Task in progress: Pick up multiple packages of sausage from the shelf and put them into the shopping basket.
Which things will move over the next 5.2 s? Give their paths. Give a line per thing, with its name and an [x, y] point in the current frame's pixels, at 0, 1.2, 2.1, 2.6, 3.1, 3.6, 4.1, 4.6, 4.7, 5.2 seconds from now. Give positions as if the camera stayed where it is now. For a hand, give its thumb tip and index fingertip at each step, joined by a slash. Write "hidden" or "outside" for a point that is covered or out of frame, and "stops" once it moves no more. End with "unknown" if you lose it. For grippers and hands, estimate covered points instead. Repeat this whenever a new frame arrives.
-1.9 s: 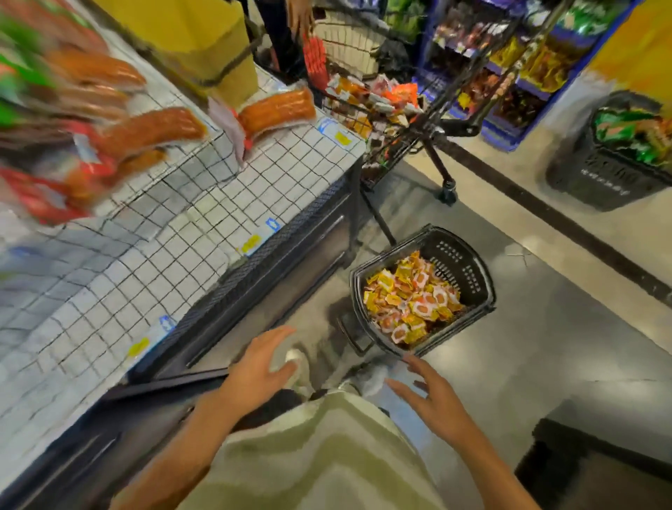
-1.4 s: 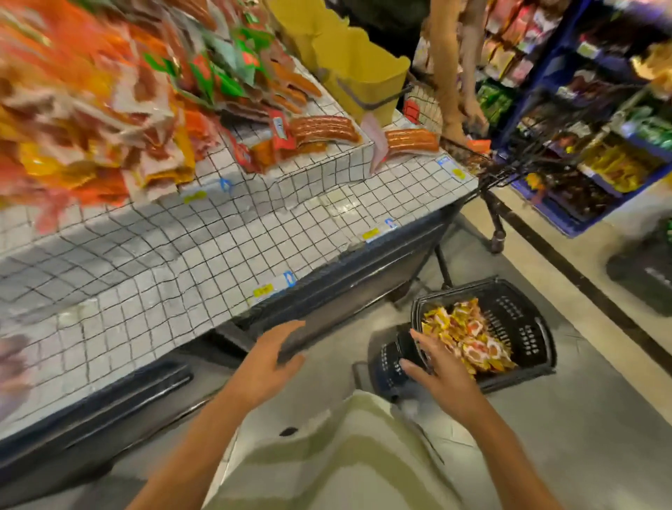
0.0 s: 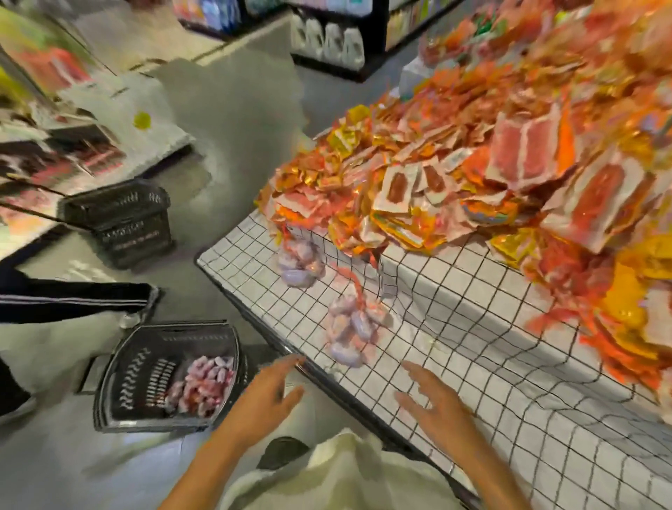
red net bag of small sausages: [298, 263] [298, 263] [287, 258] [216, 286] [96, 371] [8, 452] [126, 392] [176, 389] [172, 389] [169, 397]
red net bag of small sausages: [354, 328] [350, 336] [348, 331] [315, 314] [182, 337] [102, 352] [164, 349] [192, 365] [187, 365] [181, 369]
left hand: [302, 386]/[303, 357] [267, 266]/[275, 238] [278, 235]/[288, 237] [185, 257]/[201, 257] [43, 359]/[49, 350] outside [94, 398]/[101, 391] [155, 392]/[158, 384] [151, 391]/[153, 385] [167, 394]/[169, 391]
right hand: [393, 394]/[398, 362] [351, 307]/[346, 301] [368, 297]/[356, 296] [319, 272]/[301, 281] [156, 297]/[143, 315] [75, 316]/[69, 333] [145, 333]/[141, 342] [175, 351]/[176, 359] [168, 352]/[176, 358] [186, 364]/[182, 364]

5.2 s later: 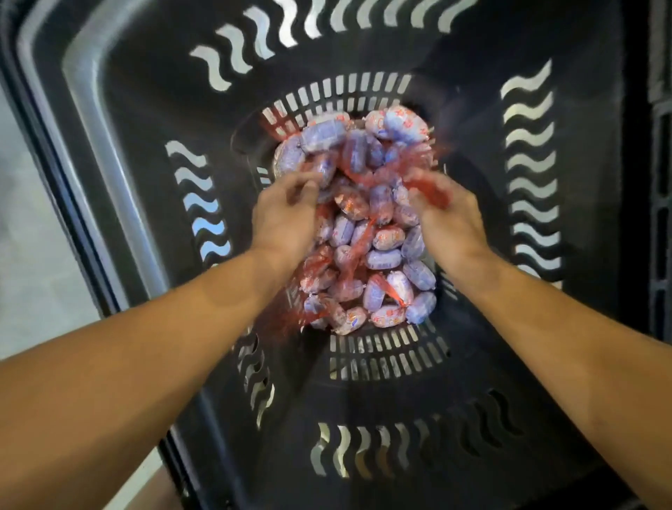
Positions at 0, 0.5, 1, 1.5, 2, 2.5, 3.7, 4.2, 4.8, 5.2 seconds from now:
red net bag of small sausages: [332, 298] [332, 298] [332, 298] [326, 302] [318, 302] [169, 445] [316, 305] [305, 306] [348, 342] hidden
red net bag of small sausages: [398, 295] [398, 295] [398, 295] [389, 306] [402, 327] hidden [368, 288] [355, 286] [371, 361] hidden
left hand: [311, 182]/[324, 174] [331, 222]/[344, 208] [352, 346]/[350, 333] [318, 297]/[317, 298] [295, 305]/[302, 297] [143, 376]/[195, 359] [280, 287]/[296, 304] [264, 276]/[288, 293] [281, 210]/[330, 298] unknown
right hand: [413, 193]/[409, 172] [393, 284]/[394, 259] [383, 311]/[379, 314] [408, 301]/[405, 309] [424, 324]/[412, 339] outside [353, 281]/[351, 289] [334, 278]/[325, 277] [402, 325]/[390, 347] unknown

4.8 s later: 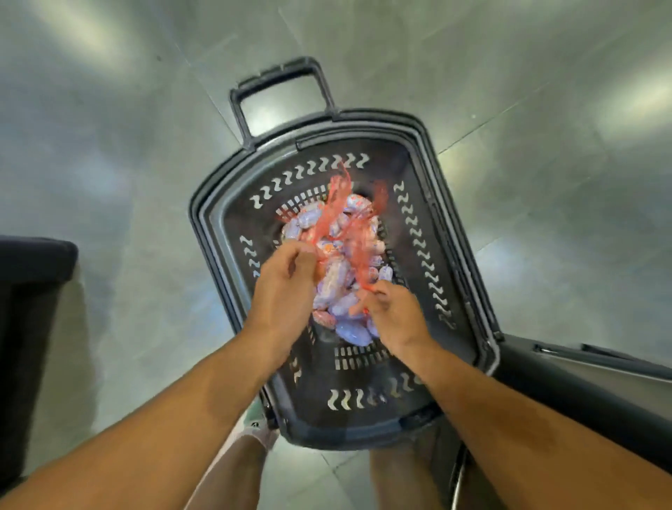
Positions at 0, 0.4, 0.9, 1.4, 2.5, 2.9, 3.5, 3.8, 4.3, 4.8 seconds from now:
red net bag of small sausages: [356, 315] [434, 396] hidden hidden hidden hidden hidden hidden hidden hidden
right hand: [365, 295]/[363, 308] [578, 397]/[537, 465] unknown

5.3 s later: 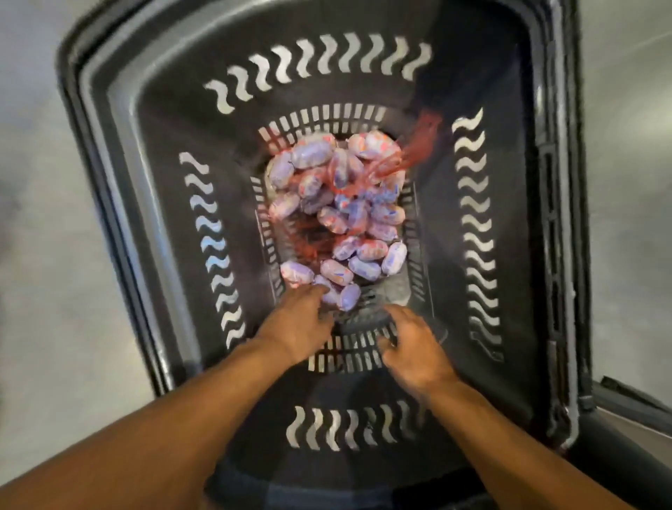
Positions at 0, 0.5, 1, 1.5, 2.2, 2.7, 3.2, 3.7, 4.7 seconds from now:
red net bag of small sausages: [322, 282] [335, 285] [327, 291] [333, 287] [321, 286] [337, 438] hidden hidden hidden
red net bag of small sausages: [363, 213] [363, 213] [363, 213] [349, 215] [375, 258] [579, 505] hidden hidden hidden
left hand: [327, 316]/[328, 299] [317, 259]/[321, 258] [299, 273]/[302, 272] [300, 274]/[304, 275] [296, 298]/[299, 300] [204, 418]/[191, 499] unknown
right hand: [382, 338]/[380, 306] [374, 305]/[370, 283] [367, 260]/[368, 242] [352, 245]/[346, 212] [395, 259]/[378, 270] outside unknown

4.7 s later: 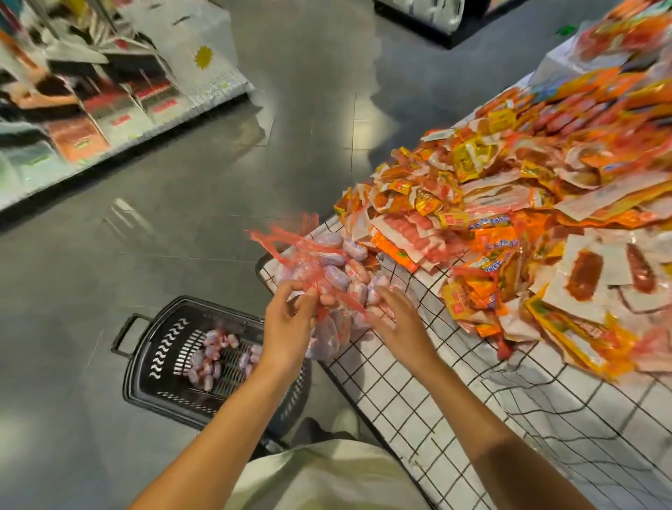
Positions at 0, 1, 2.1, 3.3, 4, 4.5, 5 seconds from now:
red net bag of small sausages: [328, 328] [342, 320] [344, 327] stops
red net bag of small sausages: [373, 298] [381, 310] stops
left hand: [314, 290]/[316, 295] [316, 304]/[318, 310] [210, 403]/[202, 369] [214, 396]/[209, 391] [251, 385]/[248, 382] [238, 382]/[236, 379] [212, 367]/[212, 362]
right hand: [369, 314]/[375, 290] [359, 359]/[362, 323] [253, 381]/[237, 356] [231, 357]/[225, 352] [256, 367]/[248, 364] [244, 362]/[248, 363] [247, 355]/[250, 356]

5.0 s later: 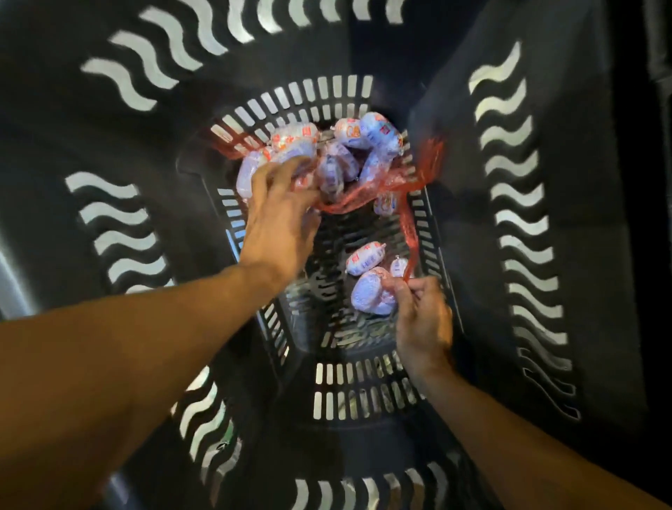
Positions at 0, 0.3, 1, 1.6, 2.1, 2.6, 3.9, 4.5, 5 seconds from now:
red net bag of small sausages: [289, 168] [297, 171] [285, 368] hidden hidden hidden hidden hidden hidden
red net bag of small sausages: [376, 279] [373, 284] [425, 440] hidden hidden hidden hidden hidden hidden
left hand: [312, 216]/[322, 199] [309, 210]/[308, 224] [221, 379]/[264, 423] unknown
right hand: [399, 280]/[400, 289] [385, 285]/[392, 295] [481, 437]/[488, 473] unknown

